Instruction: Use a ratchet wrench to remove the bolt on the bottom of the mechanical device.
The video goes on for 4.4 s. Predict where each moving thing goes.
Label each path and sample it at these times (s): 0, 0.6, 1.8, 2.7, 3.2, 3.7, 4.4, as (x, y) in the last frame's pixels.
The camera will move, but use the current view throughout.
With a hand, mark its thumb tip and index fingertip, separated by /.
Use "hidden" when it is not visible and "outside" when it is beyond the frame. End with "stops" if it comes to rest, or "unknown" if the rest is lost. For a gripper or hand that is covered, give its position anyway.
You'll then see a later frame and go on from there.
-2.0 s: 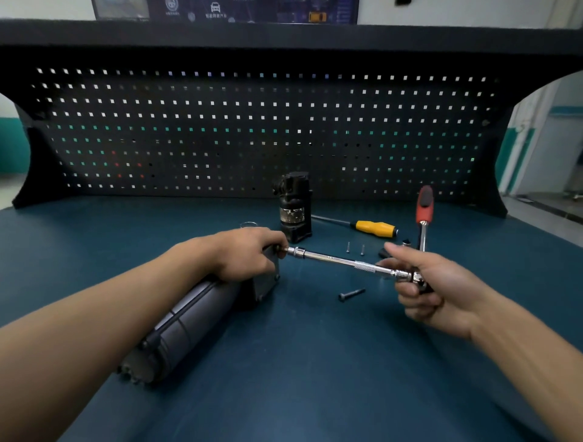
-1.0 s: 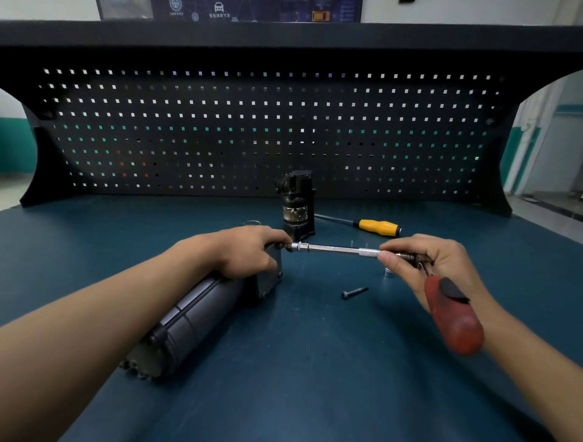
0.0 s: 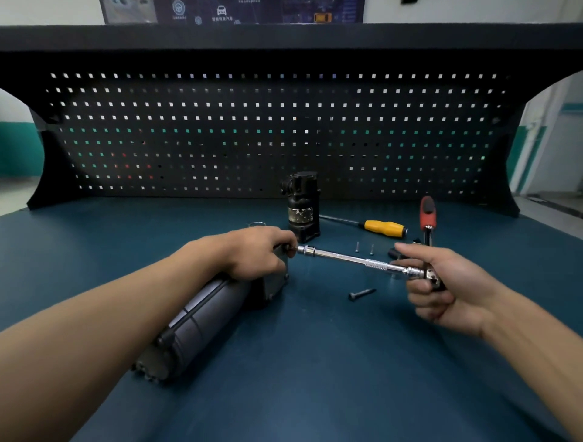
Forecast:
red-handled ratchet wrench with extension bar: (426, 273) (426, 264) (426, 266) (430, 263) (426, 261) (418, 275) (422, 281)
right hand: (391, 248)/(402, 270) (384, 260)/(385, 261) (400, 239)/(418, 261) (381, 263)/(386, 268) (383, 260)/(384, 256) (398, 229)/(383, 267) (390, 244)/(383, 271)

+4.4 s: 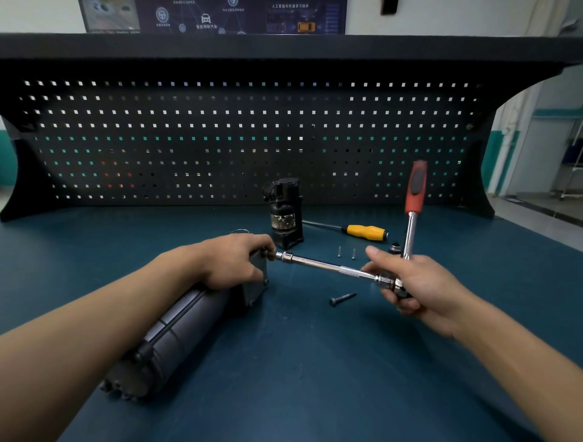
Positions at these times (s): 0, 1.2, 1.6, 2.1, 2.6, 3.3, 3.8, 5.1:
red-handled ratchet wrench with extension bar: (397, 284) (401, 275) (400, 289) (403, 266) (400, 276) (405, 261) stops
right hand: (366, 249)/(362, 276) (372, 245)/(361, 268) (359, 266)/(366, 280) (365, 261)/(364, 266) (375, 232)/(361, 262) (368, 252)/(372, 272) (370, 256)/(365, 262) (371, 254)/(370, 276)

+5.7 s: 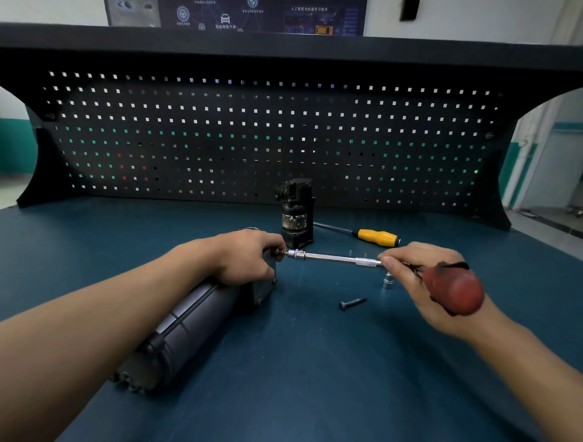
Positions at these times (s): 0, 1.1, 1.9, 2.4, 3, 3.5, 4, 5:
red-handled ratchet wrench with extension bar: (419, 270) (419, 290) (428, 269) (425, 271) (420, 291) (420, 290) (419, 274) (420, 294)
right hand: (389, 258)/(381, 266) (388, 259)/(390, 283) (388, 254)/(391, 275) (390, 252)/(391, 276) (400, 235)/(381, 279) (384, 252)/(382, 279) (378, 271)/(372, 265) (399, 236)/(379, 284)

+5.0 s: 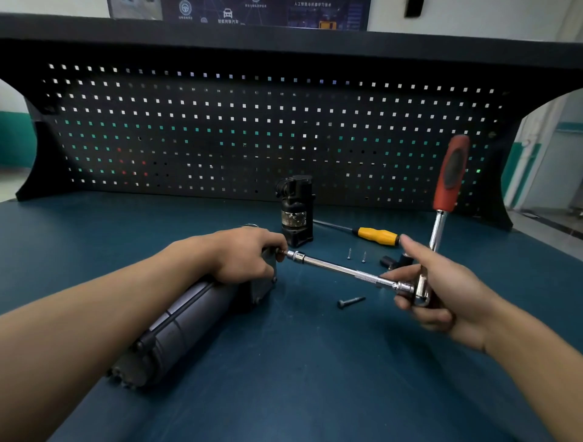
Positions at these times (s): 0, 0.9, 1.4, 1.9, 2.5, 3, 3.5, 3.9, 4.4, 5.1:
red-handled ratchet wrench with extension bar: (419, 293) (413, 297) (419, 278) (419, 276) (423, 270) (414, 288) (415, 284) (421, 287) (419, 287) (422, 272)
left hand: (273, 270)/(283, 258) (271, 271)/(292, 250) (271, 271)/(285, 255) (270, 270)/(288, 252) (271, 270)/(283, 258) (270, 270)/(284, 258) (283, 251)/(285, 265) (281, 249)/(281, 264) (282, 251)/(302, 257) (315, 265)/(286, 269)
right hand: (400, 235)/(378, 283) (374, 273)/(372, 284) (373, 269)/(371, 272) (373, 270)/(370, 270) (380, 256)/(375, 272) (392, 242)/(370, 271) (396, 241)/(376, 269) (395, 238)/(378, 272) (391, 247)/(378, 272) (394, 248)/(376, 274)

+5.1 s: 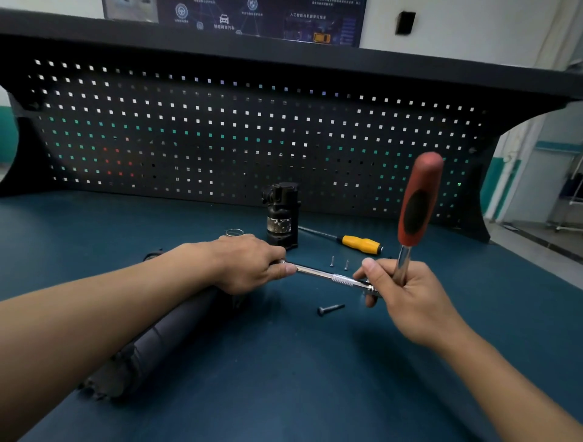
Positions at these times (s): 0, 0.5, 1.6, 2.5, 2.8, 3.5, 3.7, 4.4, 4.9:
red-handled ratchet wrench with extension bar: (396, 281) (391, 295) (388, 293) (375, 286) (389, 284) (400, 301) (410, 295) (428, 281) (420, 284)
gray cylindrical mechanical device: (169, 328) (173, 325) (176, 325) (174, 327) (173, 328) (168, 331) (170, 326) (229, 305) (229, 305)
left hand: (296, 271)/(267, 275) (296, 269)/(269, 273) (288, 270)/(272, 271) (285, 268)/(275, 268) (286, 268)/(272, 270) (250, 262)/(272, 268) (251, 261)/(270, 265) (316, 259)/(329, 256) (316, 264)/(322, 256)
right hand: (371, 257)/(353, 282) (365, 263)/(357, 282) (375, 242)/(352, 274) (349, 287)/(342, 289) (353, 264)/(343, 284) (387, 259)/(369, 284) (397, 255)/(380, 277) (432, 240)/(410, 258) (425, 239)/(401, 263)

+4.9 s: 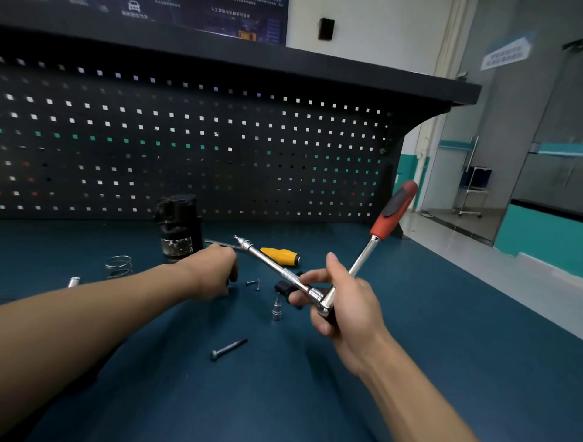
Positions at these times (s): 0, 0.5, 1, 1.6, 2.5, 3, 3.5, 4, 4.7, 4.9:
red-handled ratchet wrench with extension bar: (323, 305) (301, 336) (280, 340) (283, 341) (281, 341) (273, 337) (280, 307) (267, 320) (262, 331) (262, 328)
gray cylindrical mechanical device: (82, 378) outside outside outside outside outside outside outside outside outside
left hand: (224, 287)/(232, 276) (123, 344)/(141, 295) (91, 356)/(106, 335) (101, 350)/(100, 339) (105, 338)/(107, 332) (117, 357)/(108, 353) (114, 335)/(93, 354) (165, 318)/(123, 323) (165, 321)/(123, 329) (166, 322)/(127, 330)
right hand: (327, 254)/(303, 284) (277, 294)/(269, 326) (255, 294)/(250, 334) (258, 292)/(252, 330) (255, 293)/(249, 332) (249, 283)/(251, 326) (238, 282)/(265, 319) (225, 296)/(223, 303) (226, 302)/(222, 322) (229, 300)/(226, 321)

